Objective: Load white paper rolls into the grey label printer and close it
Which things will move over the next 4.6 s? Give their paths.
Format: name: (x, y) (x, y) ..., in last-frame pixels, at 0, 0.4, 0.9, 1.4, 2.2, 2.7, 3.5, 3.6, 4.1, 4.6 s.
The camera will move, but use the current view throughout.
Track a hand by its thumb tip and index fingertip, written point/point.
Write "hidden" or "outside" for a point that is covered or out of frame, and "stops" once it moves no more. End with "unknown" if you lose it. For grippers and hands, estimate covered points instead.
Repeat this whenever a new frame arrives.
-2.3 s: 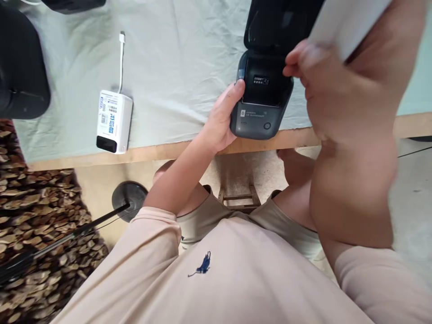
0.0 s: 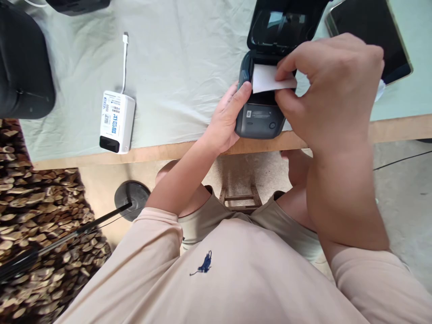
white paper roll with narrow core: (272, 78) (259, 90) (265, 96) (269, 103) (263, 115) (255, 125) (259, 118) (259, 117) (260, 110) (270, 95)
left hand: (251, 82)/(265, 85) (239, 79)/(264, 87) (255, 106)/(259, 88) (261, 119)/(261, 86) (256, 113)/(259, 89) (244, 92)/(260, 86) (236, 86)/(246, 95) (236, 86)/(249, 95) (236, 81)/(257, 85) (249, 87)/(267, 87)
right hand: (288, 91)/(281, 77) (273, 104)/(267, 97) (305, 72)/(303, 59) (340, 32)/outside (292, 85)/(294, 51) (268, 101)/(277, 53) (289, 80)/(295, 37) (279, 96)/(290, 37) (287, 95)/(315, 20) (307, 59)/(298, 50)

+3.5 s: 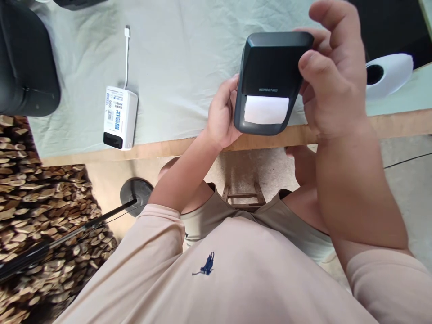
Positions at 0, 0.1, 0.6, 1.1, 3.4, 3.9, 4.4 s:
grey label printer: (270, 84) (270, 84) (274, 82) (276, 86) (260, 76) (263, 74) (270, 81)
white paper roll with narrow core: (266, 110) (265, 109) (267, 101) (278, 83) (312, 64) stops
white paper roll with wide core: (385, 76) (385, 76) (385, 76) hidden hidden (406, 32) (357, 14)
left hand: (240, 76)/(252, 85) (241, 76)/(255, 85) (242, 69)/(264, 73) (256, 76)/(274, 75) (233, 67)/(261, 67) (235, 65)/(262, 63) (248, 72)/(268, 70)
right hand: (301, 65)/(307, 18) (289, 84)/(302, 18) (298, 82)/outside (324, 37)/(312, 29) unknown

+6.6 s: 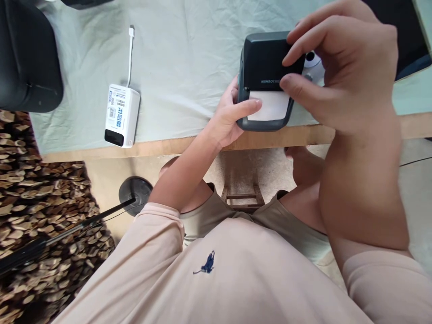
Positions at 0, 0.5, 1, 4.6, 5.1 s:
white paper roll with wide core: (269, 105) (260, 120) (260, 118) hidden (363, 48)
left hand: (260, 99)/(266, 80) (254, 85)/(269, 82) (247, 79)/(266, 80) (243, 73)/(258, 80) (240, 76)/(254, 85)
right hand: (297, 80)/(290, 60) (279, 93)/(281, 35) (285, 86)/(285, 32) unknown

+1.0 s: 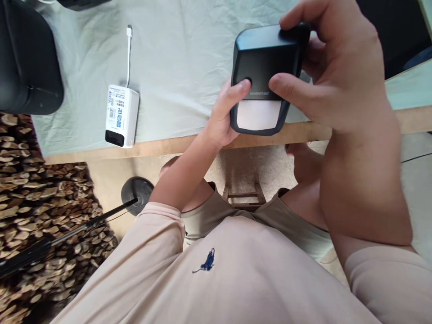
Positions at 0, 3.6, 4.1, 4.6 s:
white paper roll with wide core: (259, 114) hidden (362, 39) (362, 39)
left hand: (245, 76)/(264, 76) (240, 70)/(256, 76) (238, 73)/(252, 82) (249, 75)/(264, 66)

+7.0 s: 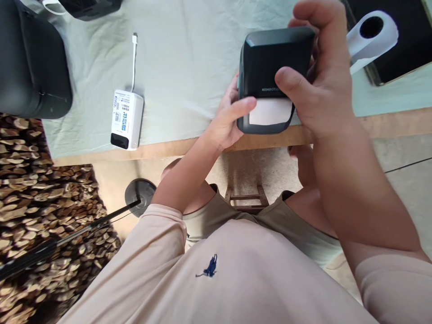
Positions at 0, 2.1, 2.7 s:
white paper roll with narrow core: (270, 111) (275, 89) (342, 44)
left hand: (258, 96)/(262, 71) (259, 77)/(269, 80) (242, 66)/(266, 76)

